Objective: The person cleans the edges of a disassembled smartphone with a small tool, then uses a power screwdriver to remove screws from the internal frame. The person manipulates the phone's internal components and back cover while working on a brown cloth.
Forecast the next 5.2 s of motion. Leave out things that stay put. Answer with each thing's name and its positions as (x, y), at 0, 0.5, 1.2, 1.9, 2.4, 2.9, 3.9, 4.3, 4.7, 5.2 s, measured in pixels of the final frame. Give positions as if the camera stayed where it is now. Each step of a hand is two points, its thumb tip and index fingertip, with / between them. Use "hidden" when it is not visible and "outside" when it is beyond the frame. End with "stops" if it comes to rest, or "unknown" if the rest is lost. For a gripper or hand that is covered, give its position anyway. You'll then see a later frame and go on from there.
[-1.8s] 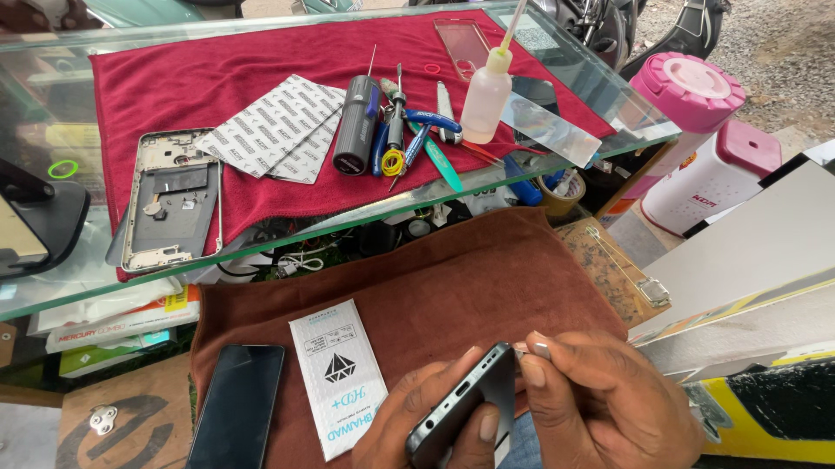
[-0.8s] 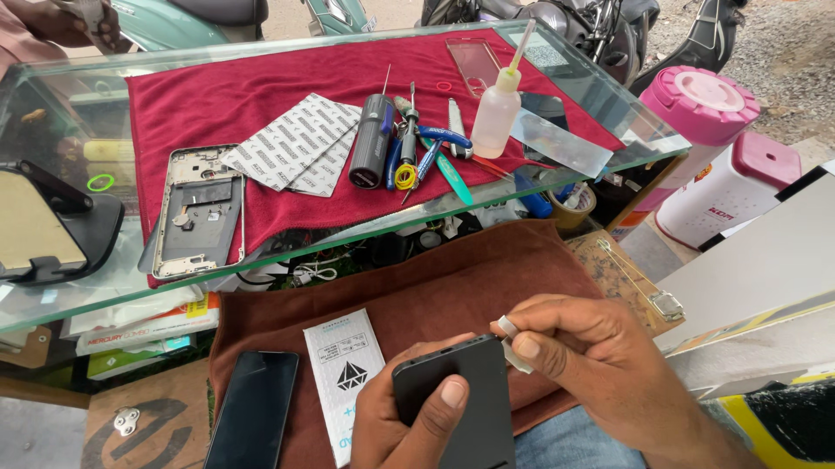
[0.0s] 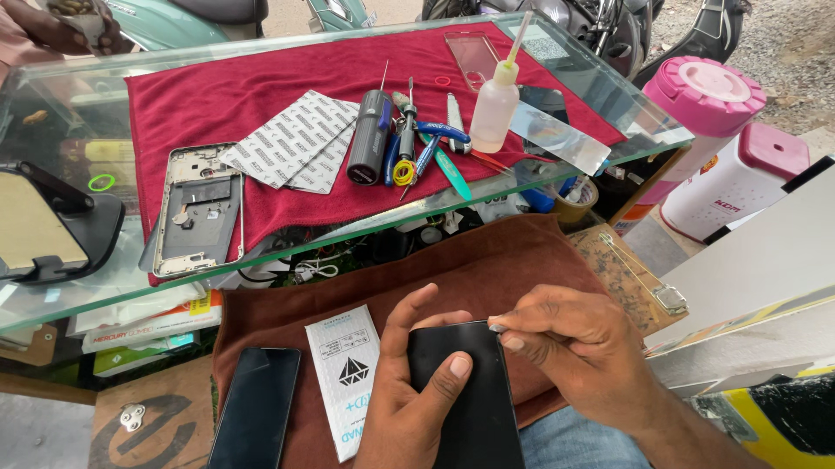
black smartphone body: (467, 410) (460, 397) (454, 404) (473, 410) (479, 411) (457, 388) (441, 380) (437, 375) (436, 370) (412, 376)
phone back cover, black outside and grey inside: (467, 412) (460, 398) (454, 407) (473, 411) (479, 413) (457, 388) (440, 381) (435, 377) (433, 373) (404, 381)
small metal pry tool: (498, 330) (487, 319) (509, 330) (499, 345) (503, 347) (492, 337) (462, 375) (467, 375) (474, 381) (457, 403)
left hand: (461, 358)/(430, 292) (451, 341)/(446, 300) (469, 355)/(459, 335) (489, 372)/(483, 353) (494, 375)/(488, 356) (445, 329)/(436, 305) (449, 323)/(394, 303) (439, 321)/(388, 297) (452, 361)/(385, 290) (402, 360)/(355, 304)
right hand: (505, 343)/(493, 323) (489, 316)/(475, 309) (517, 336)/(506, 327) (505, 352)/(498, 345) (506, 351)/(500, 347) (494, 340)/(478, 327) (469, 389)/(459, 378) (474, 389)/(466, 386) (477, 389)/(465, 380) (464, 422)/(459, 406)

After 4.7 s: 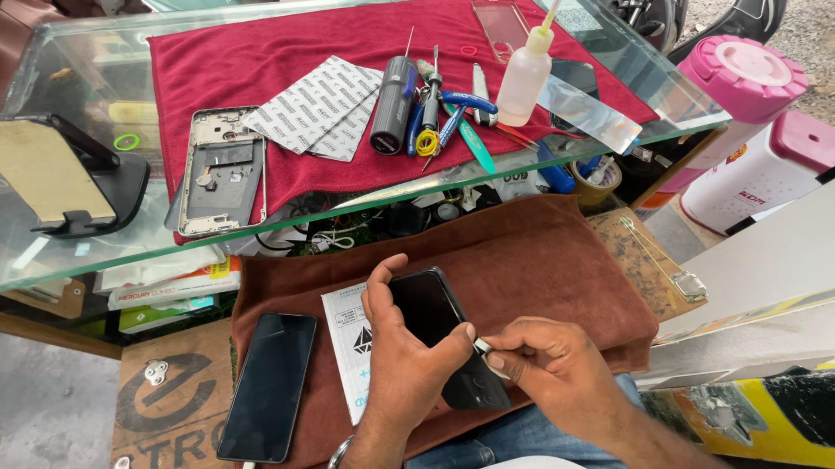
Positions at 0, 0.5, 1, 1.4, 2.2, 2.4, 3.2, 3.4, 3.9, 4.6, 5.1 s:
black smartphone body: (450, 339) (425, 344) (419, 349) (407, 351) (470, 370) (499, 367) (541, 384) (543, 385) (544, 391) (547, 391) (555, 390)
phone back cover, black outside and grey inside: (447, 341) (418, 348) (411, 354) (399, 357) (457, 369) (485, 360) (522, 370) (521, 368) (525, 374) (528, 368) (533, 378)
small metal pry tool: (487, 352) (469, 373) (458, 378) (451, 385) (545, 318) (563, 325) (583, 370) (567, 395) (560, 360) (556, 379) (598, 366)
left hand: (467, 330)/(402, 257) (416, 327)/(371, 269) (402, 338)/(368, 265) (382, 345)/(339, 270) (461, 376)/(480, 281) (477, 364)/(492, 276) (510, 404)/(535, 334) (505, 398)/(515, 349) (507, 400)/(515, 350) (515, 398)/(518, 346) (535, 388)/(551, 346)
right hand: (490, 360)/(478, 351) (475, 391)/(471, 376) (462, 389)/(452, 385) (463, 399)/(463, 394) (551, 327)/(545, 314) (565, 330)/(558, 320) (584, 361)/(570, 359) (572, 379)/(561, 376) (588, 341)/(565, 336) (580, 359)/(561, 353) (598, 363)/(593, 349)

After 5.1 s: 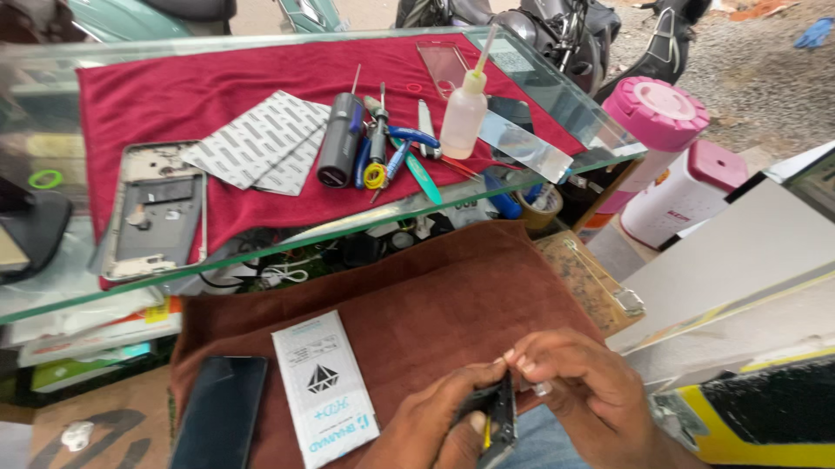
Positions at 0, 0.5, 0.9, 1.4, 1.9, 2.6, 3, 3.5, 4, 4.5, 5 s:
black smartphone body: (501, 417) (511, 434) (510, 441) (502, 422) (493, 389) (441, 372) (444, 376) (448, 383) (460, 366) (455, 376) (470, 361)
phone back cover, black outside and grey inside: (480, 406) (485, 434) (483, 445) (465, 422) (453, 401) (438, 418) (424, 417) (413, 420) (433, 410) (428, 416) (435, 419)
small metal pry tool: (540, 388) (529, 386) (520, 384) (495, 305) (482, 317) stops
left hand: (483, 416)/(496, 372) (483, 421)/(480, 362) (488, 416)/(461, 356) (484, 428)/(478, 363) (476, 414)/(479, 358) (392, 353)/(372, 300) (370, 340)/(376, 300) (375, 330)/(379, 310) (385, 332)/(382, 303) (383, 335)/(394, 316) (377, 349)/(398, 314)
right hand: (538, 385)/(533, 373) (537, 418)/(522, 413) (535, 366)/(516, 361) (503, 312)/(502, 292) (477, 388)/(458, 344) (478, 412)/(479, 379) (482, 405)/(486, 379) (488, 410)/(503, 390) (506, 398)/(518, 372) (503, 403)/(516, 379) (512, 389)/(527, 364)

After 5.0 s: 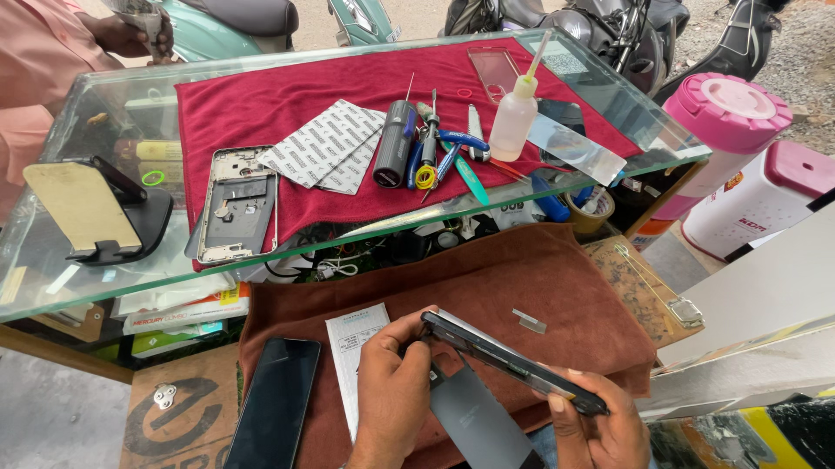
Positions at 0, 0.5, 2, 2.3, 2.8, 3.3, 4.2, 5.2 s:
black smartphone body: (514, 363) (524, 351) (481, 445) (493, 441) (500, 446) (453, 414) (437, 393) (424, 354)
phone back cover, black outside and grey inside: (478, 417) (491, 418) (488, 437) (503, 438) (519, 445) (631, 419) (471, 327) (485, 326)
left hand: (423, 345)/(443, 312) (424, 353)/(444, 297) (423, 322)/(523, 330) (448, 324)/(528, 338) (471, 329)/(533, 353) (402, 308)/(456, 322) (346, 309)/(403, 298) (362, 316)/(424, 301)
right hand: (557, 394)/(574, 371) (567, 383)/(588, 355) (518, 448)/(493, 405) (537, 454)/(510, 408) (553, 456)/(520, 410) (712, 465)/(674, 412) (521, 368)/(491, 376) (498, 340)/(489, 350)

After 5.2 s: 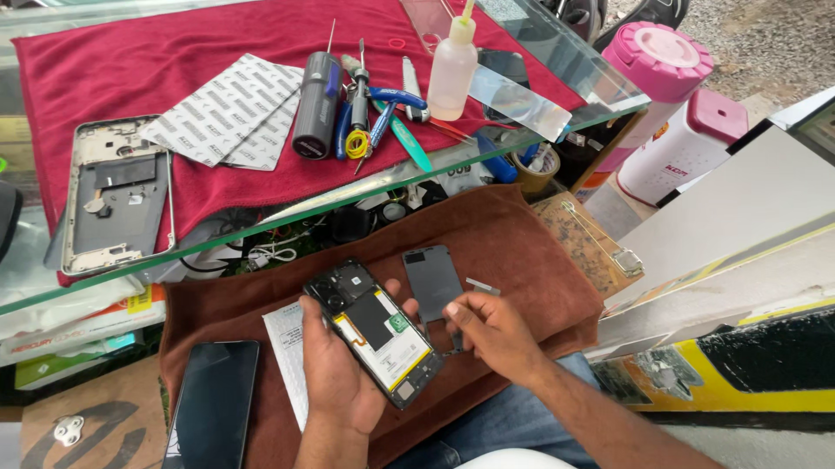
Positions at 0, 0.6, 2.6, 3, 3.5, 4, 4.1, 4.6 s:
black smartphone body: (373, 334) (362, 327) (341, 440) (343, 449) (389, 344) (387, 337) (394, 333) (411, 331)
phone back cover, black outside and grey inside: (437, 297) (442, 299) (452, 287) stops
grey electric screwdriver: (316, 106) (316, 106) (577, 422) (558, 447) (597, 439) (595, 417) (613, 398) (676, 372)
left hand: (300, 301)/(370, 277) (297, 298)/(367, 266) (320, 358)/(407, 332) (309, 369)/(424, 331) (386, 326)/(353, 282) (394, 319)/(344, 279) (398, 314)/(351, 269) (411, 310)/(370, 270)
right hand: (451, 309)/(443, 319) (459, 304)/(466, 280) (563, 441)/(538, 403) (566, 450)/(536, 408) (602, 463)/(561, 399) (624, 417)/(540, 357) (647, 396)/(558, 338) (737, 378)/(647, 296)

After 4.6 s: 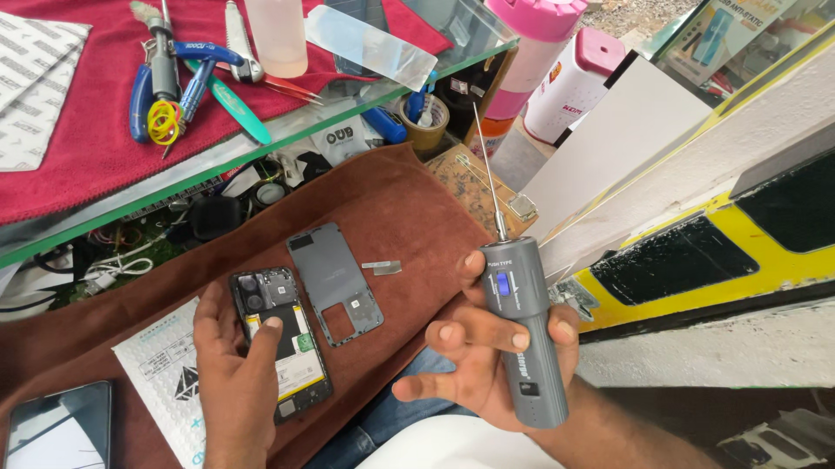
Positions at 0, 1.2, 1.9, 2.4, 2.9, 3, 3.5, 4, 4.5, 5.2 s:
black smartphone body: (280, 343) (263, 334) (258, 341) (255, 334) (239, 410) (229, 429) (215, 453) (211, 456) (198, 462) outside
grey electric screwdriver: (524, 332) (501, 321) (432, 384) (414, 391) (435, 399) (443, 404) (448, 420) (452, 415) (443, 422) (444, 423)
white screen protector packet: (170, 380) (170, 380) (159, 408) (136, 412) stops
left hand: (272, 321)/(220, 286) (266, 334)/(184, 295) (293, 358)/(198, 296) (227, 346)/(230, 278) (161, 385)/(249, 284) (155, 407)/(257, 289) (140, 452)/(291, 299) (141, 457)/(304, 322) (137, 451)/(292, 327) (130, 452)/(287, 341)
right hand: (567, 330)/(478, 264) (539, 319)/(462, 263) (444, 390)/(385, 332) (419, 407)/(379, 349) (458, 376)/(411, 353) (467, 386)/(429, 358) (463, 411)/(431, 375) (471, 396)/(437, 374) (457, 404)/(425, 377) (459, 404)/(426, 383)

